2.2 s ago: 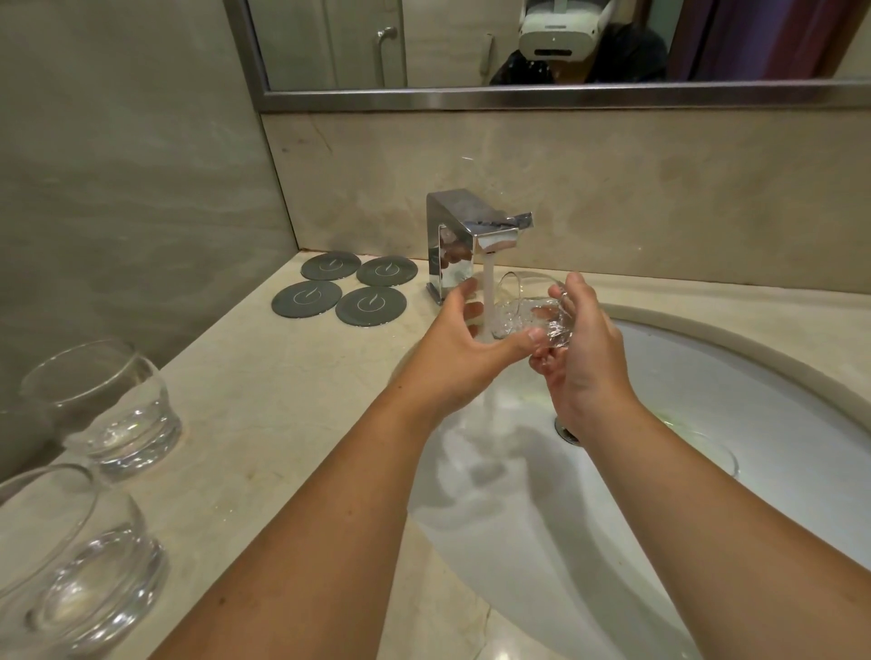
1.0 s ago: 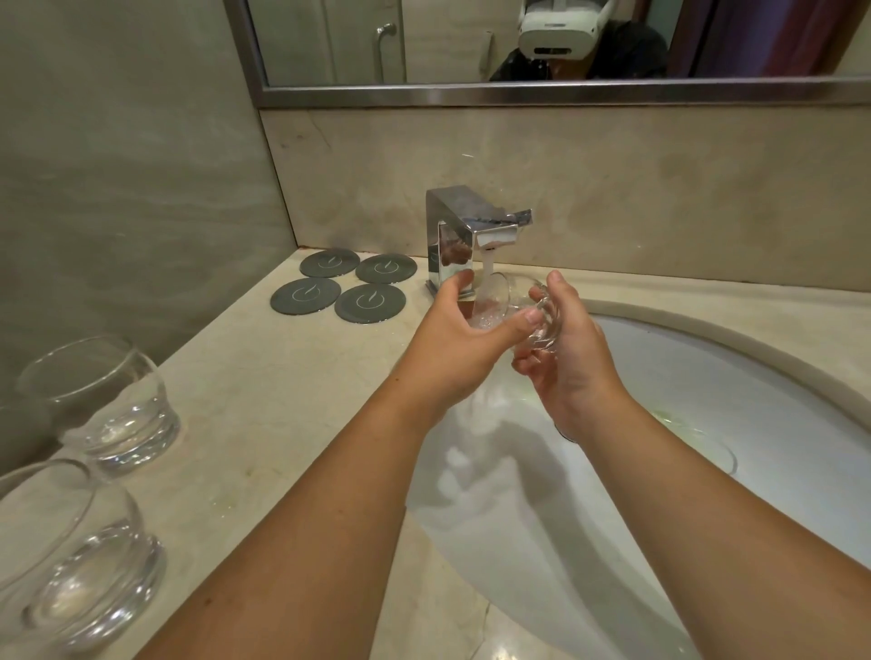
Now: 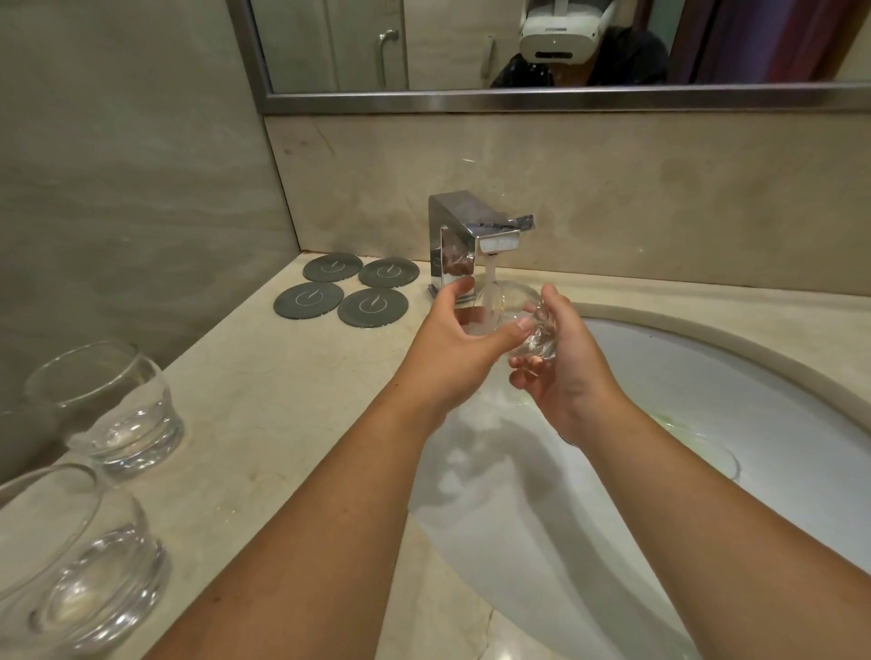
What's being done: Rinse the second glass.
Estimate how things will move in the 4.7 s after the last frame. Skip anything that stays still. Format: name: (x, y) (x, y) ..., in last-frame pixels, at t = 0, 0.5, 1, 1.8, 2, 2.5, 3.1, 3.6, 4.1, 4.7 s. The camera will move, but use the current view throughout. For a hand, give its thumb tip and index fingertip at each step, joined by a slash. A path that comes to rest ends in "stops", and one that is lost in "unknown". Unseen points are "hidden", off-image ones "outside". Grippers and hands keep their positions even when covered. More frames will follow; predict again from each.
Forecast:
left hand: (540, 319)/(475, 277) (507, 311)/(504, 309) (506, 314)/(504, 308) (500, 309)/(494, 311) (496, 301)/(494, 295) (494, 298)/(494, 314) (537, 296)/(484, 284) (543, 318)/(491, 282) (543, 315)/(493, 284) (538, 325)/(493, 290)
right hand: (535, 286)/(511, 310) (550, 279)/(534, 309) (546, 278)/(532, 306) (541, 278)/(536, 309) (538, 280)/(535, 312) (538, 279)/(530, 316) (528, 282)/(508, 305) (544, 284)/(518, 307) (557, 280)/(519, 307) (548, 283)/(517, 302)

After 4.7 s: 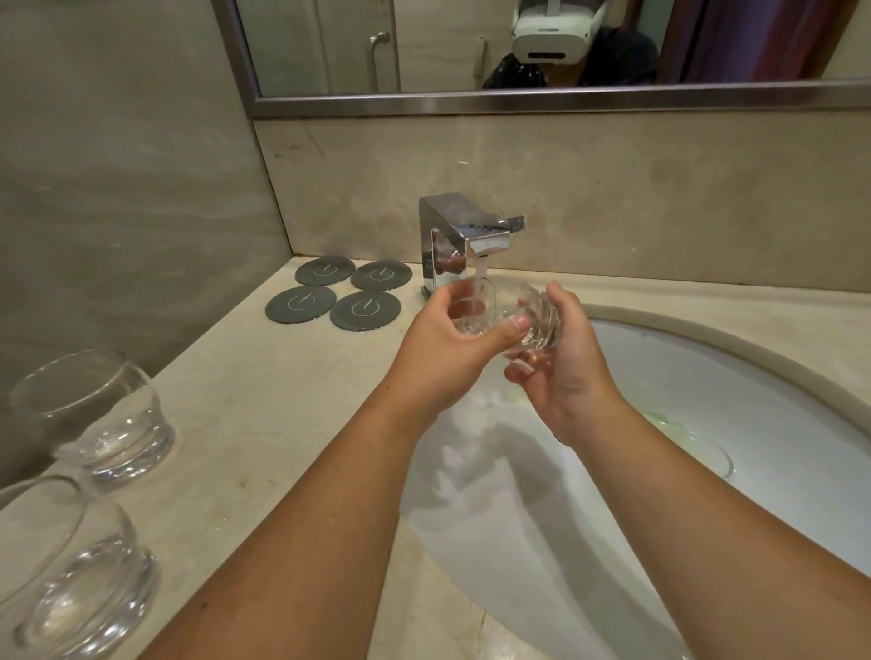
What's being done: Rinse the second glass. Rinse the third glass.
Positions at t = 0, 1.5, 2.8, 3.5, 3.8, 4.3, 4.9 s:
clear glass tumbler: (508, 314) (494, 316) (489, 347) (538, 398) (583, 448) (627, 526) (625, 535)
left hand: (529, 326)/(484, 292) (518, 344)/(485, 276) (509, 341)/(465, 296) (531, 356)/(497, 371) (560, 412)/(509, 373) (560, 485)/(537, 437) (547, 483)/(523, 426)
right hand: (539, 284)/(508, 303) (516, 290)/(479, 316) (519, 312)/(502, 352) (547, 367)/(525, 432) (566, 425)/(586, 396) (585, 538)/(627, 479) (563, 495)/(582, 423)

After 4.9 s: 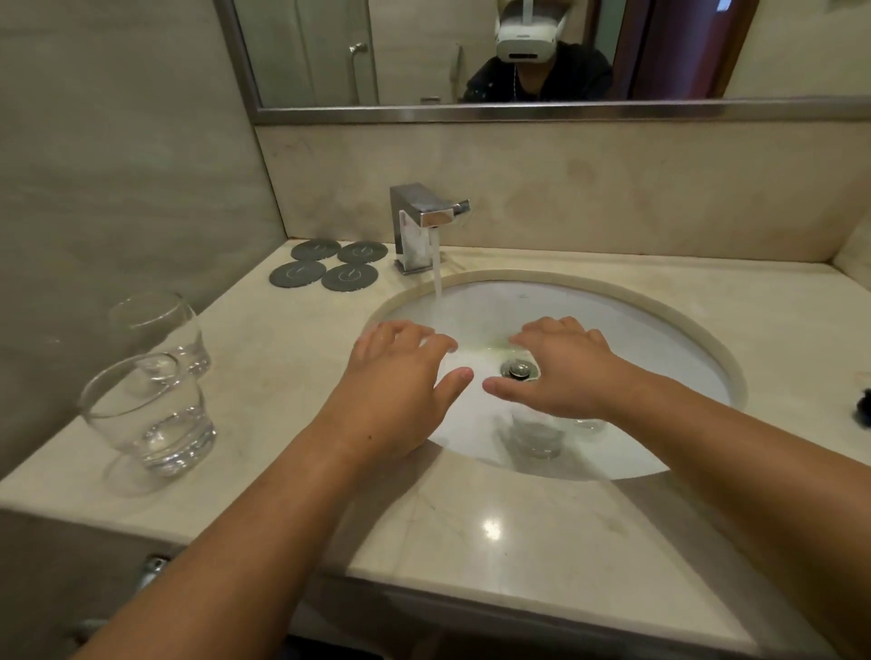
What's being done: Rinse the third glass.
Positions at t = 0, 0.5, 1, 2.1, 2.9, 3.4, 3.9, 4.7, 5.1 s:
clear glass tumbler: (151, 415) (151, 415) (146, 418) (426, 275) (431, 283) (443, 285) (436, 285) (433, 277) (435, 274)
left hand: (467, 363)/(457, 338) (193, 356)/(191, 322) (171, 416)/(120, 371) (423, 261)/(420, 284) (432, 305)/(424, 274) (428, 309)/(435, 253) (424, 309)/(418, 254) (438, 270)/(415, 268) (441, 278)/(411, 250)
right hand: (484, 381)/(505, 344) (183, 417)/(227, 325) (158, 442)/(186, 364) (433, 287)/(429, 293) (409, 284)/(434, 251) (416, 284)/(436, 255) (412, 286)/(436, 261) (447, 257)/(434, 266) (459, 244)/(436, 268)

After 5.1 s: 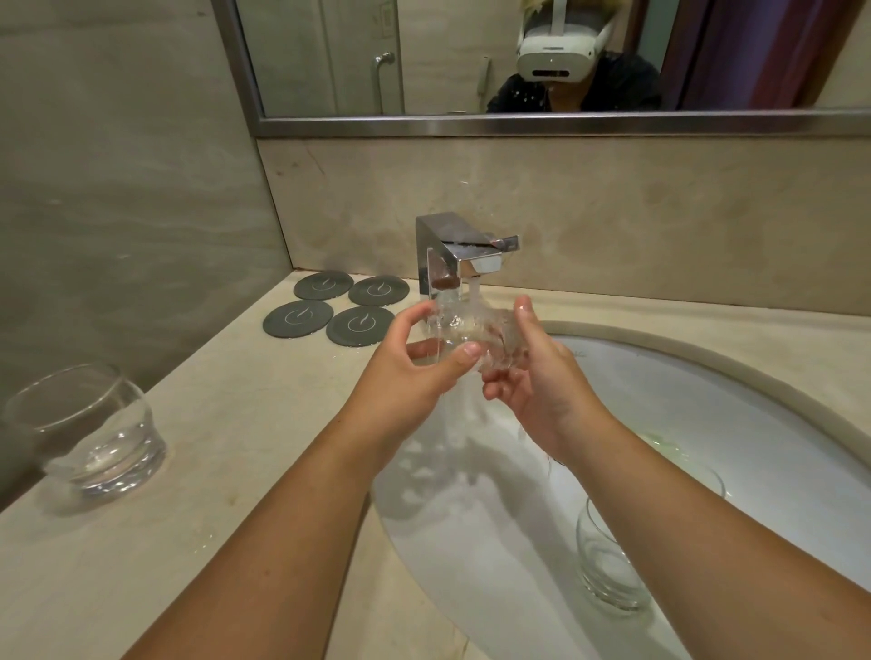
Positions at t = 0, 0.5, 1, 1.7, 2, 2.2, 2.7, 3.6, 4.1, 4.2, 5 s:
left hand: (485, 347)/(445, 302) (487, 346)/(442, 302) (487, 349)/(440, 307) (489, 367)/(443, 292) (488, 357)/(447, 297) (486, 355)/(443, 306) (486, 352)/(447, 300) (499, 359)/(450, 294) (499, 354)/(449, 296) (494, 364)/(445, 295) (513, 335)/(474, 300)
right hand: (510, 298)/(475, 326) (494, 310)/(473, 324) (486, 319)/(474, 319) (500, 313)/(491, 303) (504, 306)/(478, 319) (494, 334)/(485, 307) (501, 309)/(479, 323) (501, 339)/(490, 298) (499, 340)/(489, 301) (497, 330)/(491, 303) (507, 308)/(494, 316)

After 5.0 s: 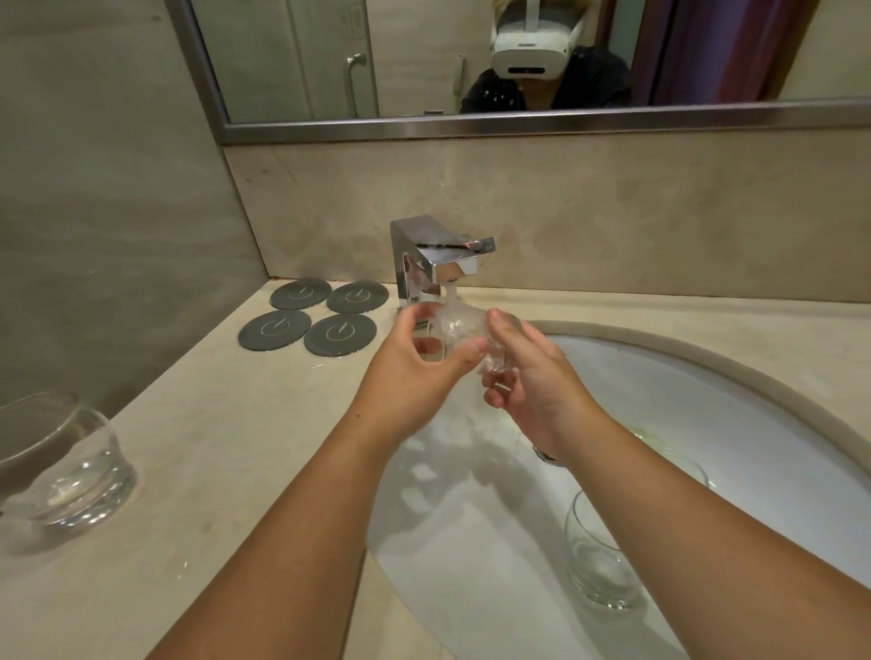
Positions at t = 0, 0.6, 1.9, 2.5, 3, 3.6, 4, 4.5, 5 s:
clear glass tumbler: (464, 339) (454, 339) (460, 339) (462, 339) (463, 340) (462, 340) (458, 333) (461, 332) (476, 351)
left hand: (492, 339)/(452, 304) (483, 342)/(450, 311) (481, 331)/(442, 304) (484, 328)/(443, 299) (474, 331)/(443, 309) (477, 337)/(446, 308) (476, 355)/(442, 294) (485, 357)/(434, 293) (494, 358)/(435, 283)
right hand: (486, 311)/(473, 320) (486, 317)/(473, 314) (485, 314)/(472, 315) (489, 309)/(474, 313) (488, 312)/(480, 305) (485, 321)/(480, 296) (488, 309)/(482, 299) (484, 315)/(491, 300) (497, 338)/(480, 346)

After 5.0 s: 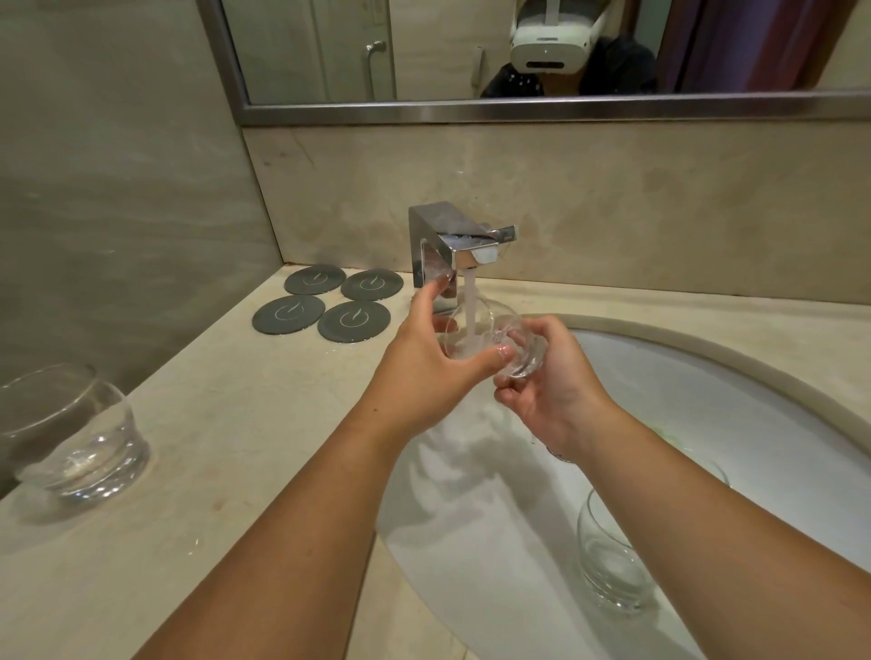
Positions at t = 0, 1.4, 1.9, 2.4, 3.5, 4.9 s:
left hand: (512, 349)/(453, 271) (531, 320)/(458, 284) (531, 319)/(454, 288) (534, 326)/(456, 283) (524, 327)/(455, 280) (524, 338)/(469, 288)
right hand: (513, 329)/(496, 337) (535, 294)/(508, 317) (518, 311)/(507, 306) (522, 300)/(505, 318) (525, 299)/(495, 320) (529, 290)/(490, 322)

